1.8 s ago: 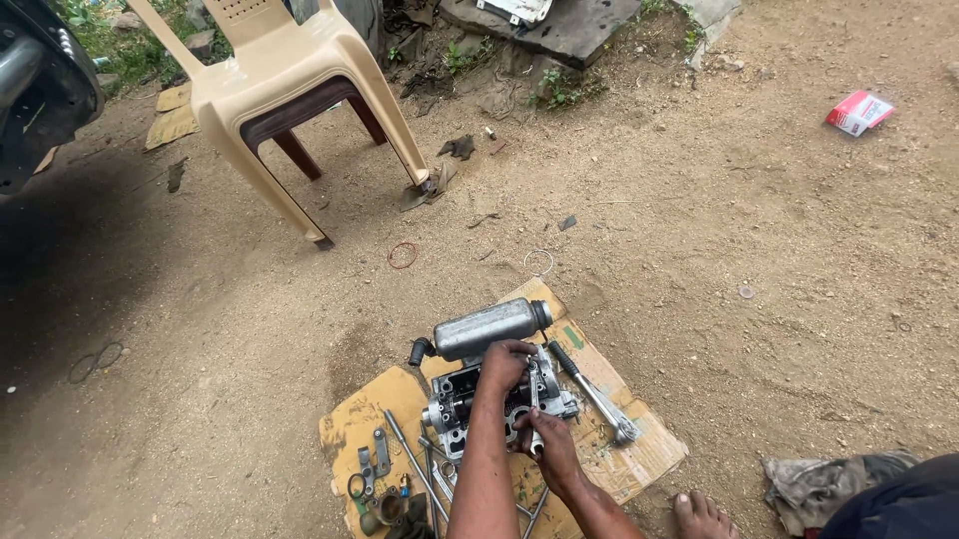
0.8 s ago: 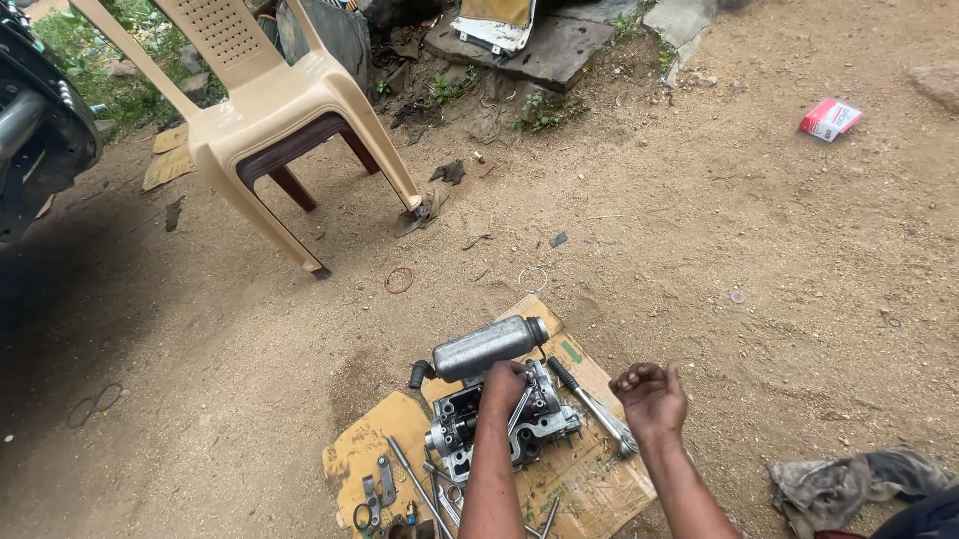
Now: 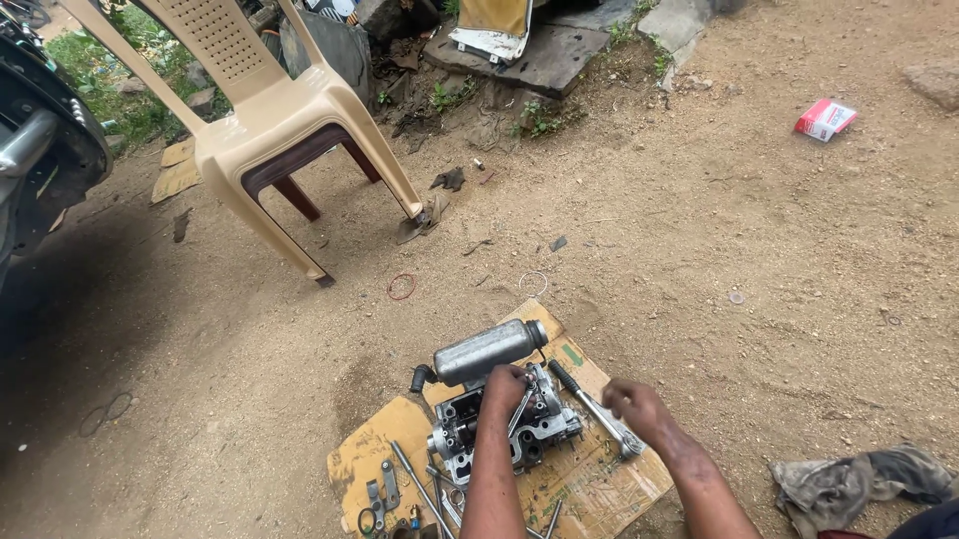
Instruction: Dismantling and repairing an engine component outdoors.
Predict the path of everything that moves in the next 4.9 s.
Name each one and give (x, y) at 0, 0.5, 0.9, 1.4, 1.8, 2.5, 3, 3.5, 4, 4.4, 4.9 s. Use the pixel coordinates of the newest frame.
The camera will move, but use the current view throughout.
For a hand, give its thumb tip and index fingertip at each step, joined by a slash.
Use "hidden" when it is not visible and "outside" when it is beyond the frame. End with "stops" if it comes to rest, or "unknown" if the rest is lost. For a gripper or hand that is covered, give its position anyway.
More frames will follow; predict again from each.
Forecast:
silver combination spanner: (518, 410) (523, 414) (517, 416) (516, 408) (519, 405) (537, 416) (516, 407) (534, 420) (547, 420) (544, 400) (534, 402)
left hand: (528, 376)/(533, 378) (531, 379)/(536, 377) (527, 383)/(538, 381) (525, 377)/(535, 373) (525, 379)/(537, 372) (525, 376)/(537, 371) (523, 379)/(525, 374) (541, 386)/(539, 380) (546, 376)/(549, 375) (555, 374)/(549, 373) (547, 370)/(544, 371)
right hand: (613, 395)/(610, 410) (606, 385)/(568, 401) (523, 471)/(519, 479) (504, 436)/(495, 434) (512, 433)/(501, 427) (538, 431)/(527, 423) (495, 438)/(483, 441) (516, 446)/(505, 449) (542, 434)/(537, 455) (522, 431)/(509, 429) (526, 423)/(509, 427)

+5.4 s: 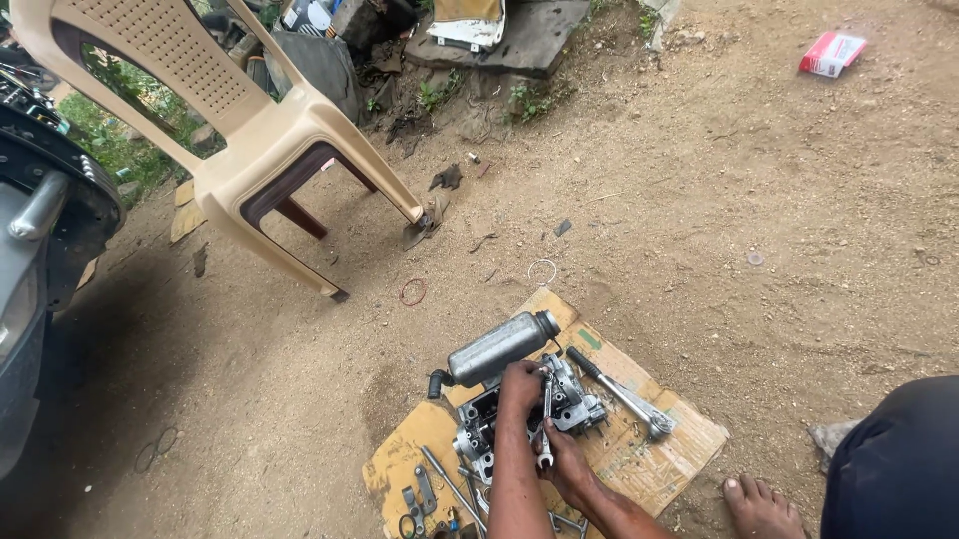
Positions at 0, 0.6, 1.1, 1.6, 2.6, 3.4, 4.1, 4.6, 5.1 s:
left hand: (547, 367)/(547, 370) (542, 361)/(546, 354) (526, 369)/(532, 352) (526, 369)/(530, 356) (530, 373)/(537, 360) (532, 370)/(537, 360) (541, 371)/(542, 364) (536, 368)/(535, 360) (535, 385)/(544, 372)
right hand: (550, 417)/(538, 442) (609, 426)/(616, 391) (636, 388)/(629, 363) (640, 392)/(623, 368) (646, 395)/(632, 372) (649, 391)/(632, 370) (655, 398)/(638, 377) (658, 402)/(637, 379) (672, 423)/(655, 403)

